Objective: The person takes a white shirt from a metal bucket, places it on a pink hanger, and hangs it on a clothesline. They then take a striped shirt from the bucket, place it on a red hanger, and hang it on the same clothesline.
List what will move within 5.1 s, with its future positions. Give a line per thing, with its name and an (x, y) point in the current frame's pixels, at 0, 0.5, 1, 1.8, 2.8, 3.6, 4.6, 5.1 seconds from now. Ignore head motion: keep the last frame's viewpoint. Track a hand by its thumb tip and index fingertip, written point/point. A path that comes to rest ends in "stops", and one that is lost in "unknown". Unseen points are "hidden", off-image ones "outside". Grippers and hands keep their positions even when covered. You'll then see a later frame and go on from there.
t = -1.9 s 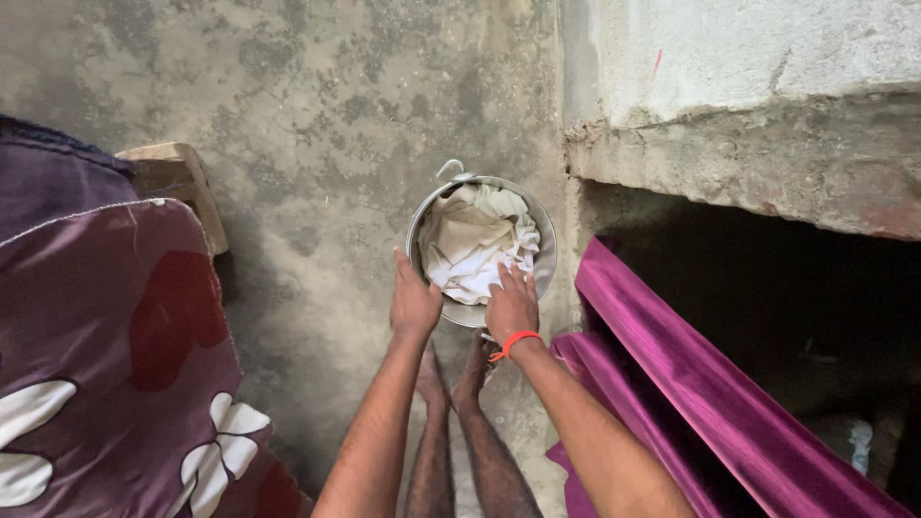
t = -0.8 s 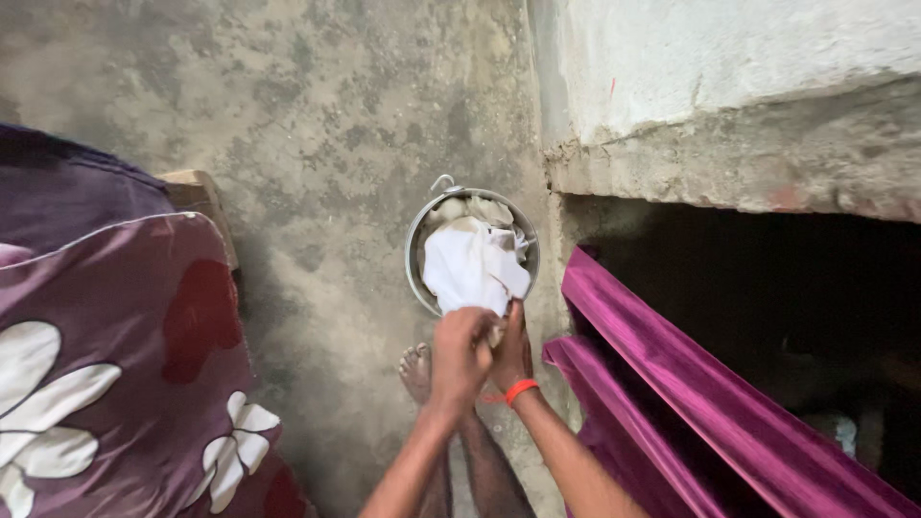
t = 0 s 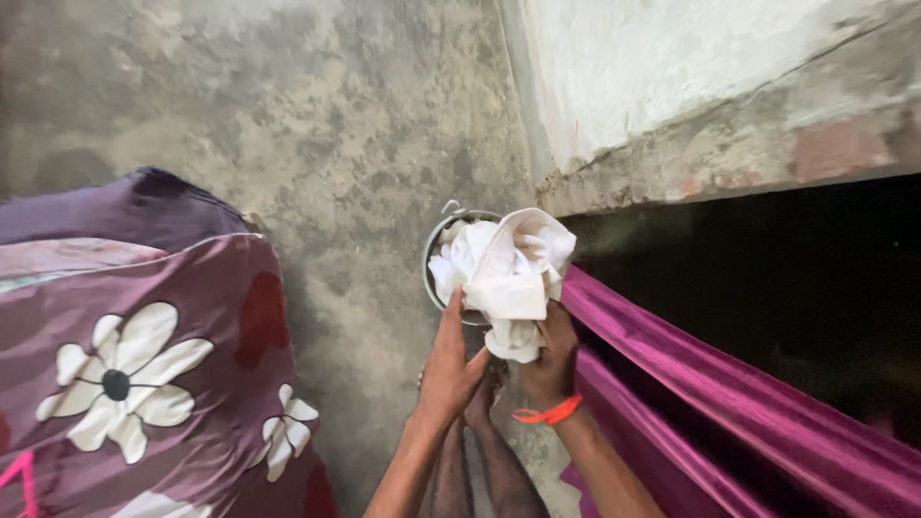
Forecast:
white collared shirt: (507, 273) (525, 346) outside hidden hidden hidden hidden hidden
left hand: (496, 342)/(455, 286) (550, 410)/(512, 320) outside unknown
right hand: (512, 328)/(517, 298) (532, 495)/(534, 438) outside unknown

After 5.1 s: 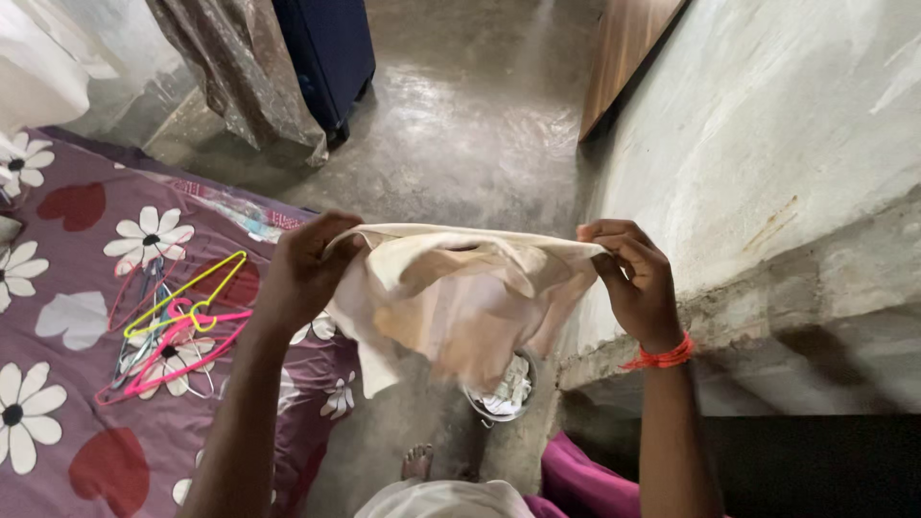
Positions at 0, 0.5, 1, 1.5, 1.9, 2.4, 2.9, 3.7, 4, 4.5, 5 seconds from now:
white collared shirt: (460, 295) (451, 325) (383, 342) (330, 301) (329, 270) (288, 253) (298, 232) (302, 229) (314, 221) (331, 214) (308, 238)
left hand: (362, 243)/(362, 229) (280, 298)/(299, 291) (283, 289)/(345, 279) (295, 283)/(275, 212) (276, 232)/(293, 223) (270, 206)/(289, 196) (230, 188)/(244, 187) (288, 236)/(268, 215) (280, 237)/(270, 219) (301, 247)/(282, 225) (293, 248)/(281, 229)
right hand: (593, 253)/(586, 246) (614, 265)/(613, 236) (486, 248)/(485, 230) (395, 260)/(397, 235) (431, 200)/(431, 199) (314, 288)/(339, 280) (386, 218)/(369, 211) (320, 246)/(327, 218) (322, 248)/(333, 222) (326, 252)/(334, 243) (334, 249)/(336, 244)

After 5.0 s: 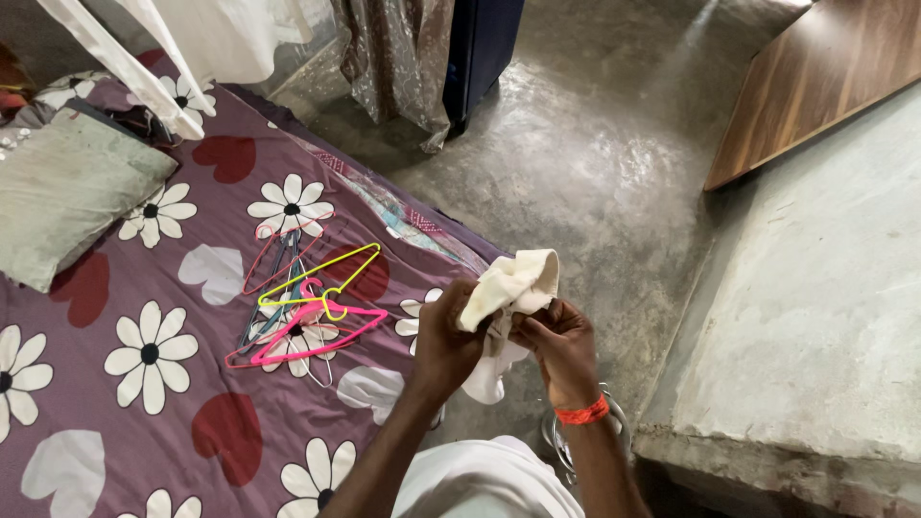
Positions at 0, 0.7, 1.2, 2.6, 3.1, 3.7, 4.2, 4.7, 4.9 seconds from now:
white collared shirt: (507, 305) (517, 294) (526, 298) (524, 315) (472, 365) (336, 379) (306, 359) (339, 381) (355, 384)
thick pink plastic hanger: (315, 327) (315, 327) (315, 327) (315, 327) (315, 327) (315, 327) (316, 322) (267, 320) (285, 296)
left hand: (496, 317)/(491, 295) (508, 307)/(499, 289) (533, 328)/(521, 299) (523, 323)/(508, 296) (432, 345)/(430, 320) (343, 419)/(337, 396) (297, 385)/(301, 368) (345, 401)/(345, 394) (356, 385)/(357, 374)
right hand: (523, 317)/(527, 313) (528, 322)/(537, 320) (538, 316)/(551, 317) (548, 319)/(571, 306) (538, 286)/(534, 283) (390, 315)/(393, 316) (392, 310)/(398, 306) (391, 323)/(390, 329) (458, 329)/(447, 319)

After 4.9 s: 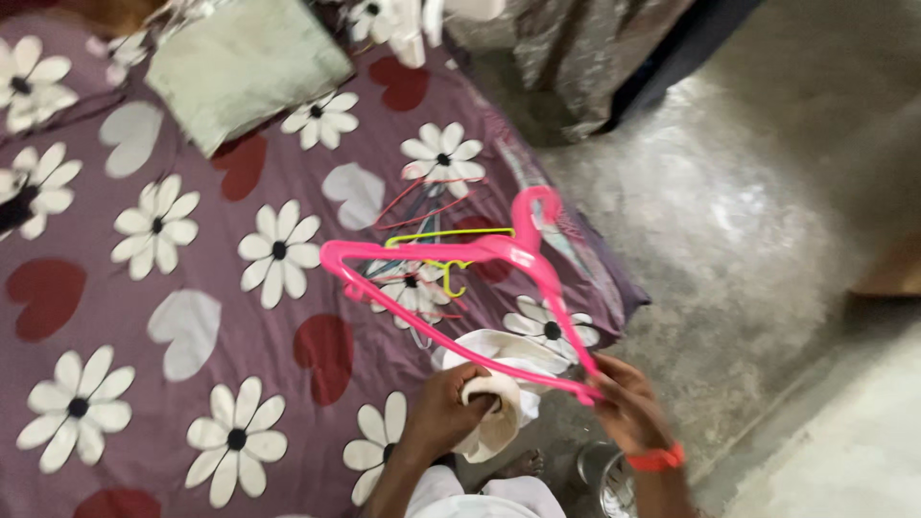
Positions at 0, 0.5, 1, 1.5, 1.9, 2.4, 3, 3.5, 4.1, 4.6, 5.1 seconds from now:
white collared shirt: (494, 391) (640, 432) (729, 433) (727, 435) (734, 447) (704, 467) (733, 447) (688, 420) (713, 448) (720, 457) (740, 433)
thick pink plastic hanger: (475, 288) (790, 456) outside outside outside outside outside (920, 455) (866, 463) (833, 464) (800, 408)
left hand: (496, 394)/(496, 381) (680, 390)/(687, 365) (829, 387)/(823, 371) (846, 390)/(840, 379) (840, 421)/(837, 406) (768, 484)/(825, 476) (770, 407)/(829, 373) (701, 383)/(755, 353) (659, 391)/(714, 370) (664, 425)/(702, 389) (683, 404)/(699, 369)
right hand: (600, 377)/(584, 357) outside outside outside outside outside (772, 495)/(788, 466) (852, 463)/(846, 433) outside (888, 418)/outside (781, 447)/(790, 450)

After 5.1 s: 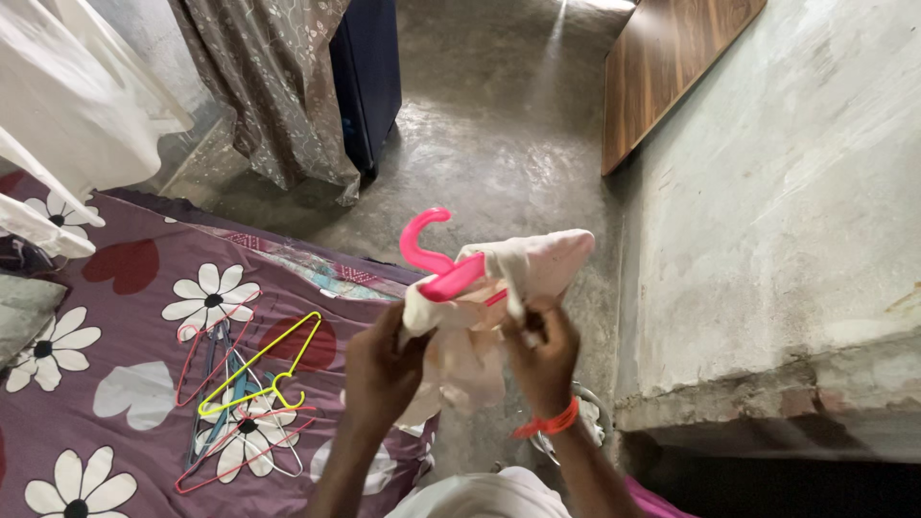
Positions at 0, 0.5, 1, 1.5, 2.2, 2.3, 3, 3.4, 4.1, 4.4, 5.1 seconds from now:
white collared shirt: (482, 319) (436, 331) (429, 342) (427, 344) (430, 351) (434, 358) (437, 361) (433, 349) (429, 352) (425, 354) (436, 358)
thick pink plastic hanger: (458, 278) (455, 297) (493, 325) (474, 319) (463, 333) (465, 333) (468, 313) (460, 303) (432, 309) (428, 304) (447, 303)
left hand: (433, 331)/(421, 301) (397, 334)/(409, 302) (409, 345)/(433, 321) (395, 324)/(417, 301) (382, 323)/(401, 302) (386, 322)/(404, 300) (381, 327)/(406, 299) (367, 319)/(385, 288) (350, 325)/(369, 298) (351, 326)/(366, 296) (373, 326)/(379, 276)
right hand: (513, 307)/(522, 304) (545, 322)/(559, 291) (486, 293)/(494, 276) (514, 271)/(536, 271) (477, 317)/(478, 301) (465, 327)/(472, 319) (473, 295)/(470, 291) (487, 307)/(483, 290) (510, 280)/(514, 272) (485, 330)/(490, 279) (513, 275)/(507, 266)

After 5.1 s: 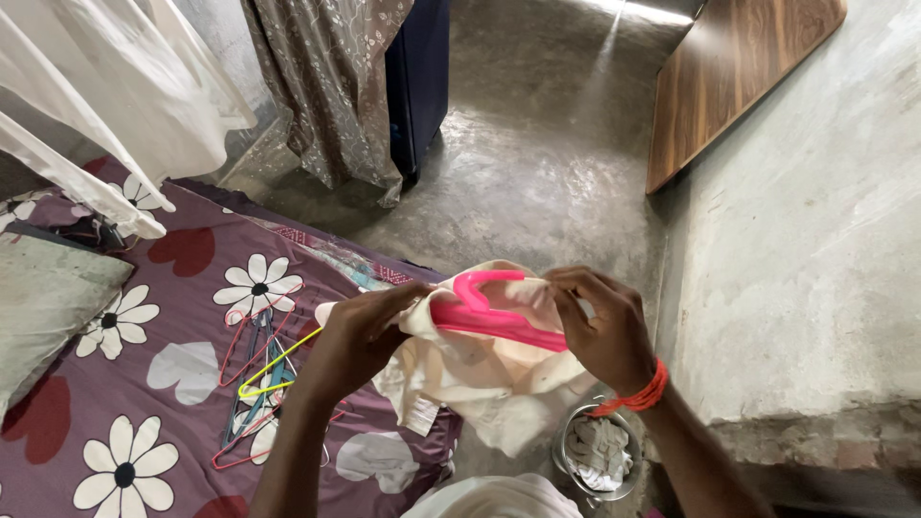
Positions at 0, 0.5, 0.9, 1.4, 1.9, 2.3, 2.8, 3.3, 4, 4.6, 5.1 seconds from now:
white collared shirt: (472, 370) (476, 378) (481, 380) (470, 371) (472, 353) (496, 345) (576, 350) (602, 341) (658, 327) (640, 339) (626, 354)
thick pink plastic hanger: (486, 317) (517, 338) (498, 326) (495, 316) (476, 289) (504, 261) (619, 264) (677, 241) (804, 228) (797, 262) (705, 256)
left hand: (412, 333)/(422, 284) (433, 342)/(463, 305) (417, 344)/(442, 301) (417, 330)/(427, 303) (399, 316)/(401, 290) (456, 306)/(430, 242) (485, 294)/(488, 258) (469, 237)/(485, 251) (505, 256)/(512, 224) (503, 232)/(507, 213) (538, 279)/(537, 259)
right hand: (555, 294)/(549, 284) (520, 324)/(513, 311) (523, 319)/(551, 317) (539, 304)/(555, 310) (541, 339)/(547, 302) (561, 302)/(596, 279) (675, 313)/(711, 294) (748, 272)/(794, 261) (839, 289)/(908, 287) (848, 319)/(908, 300) (808, 287)/(837, 287)

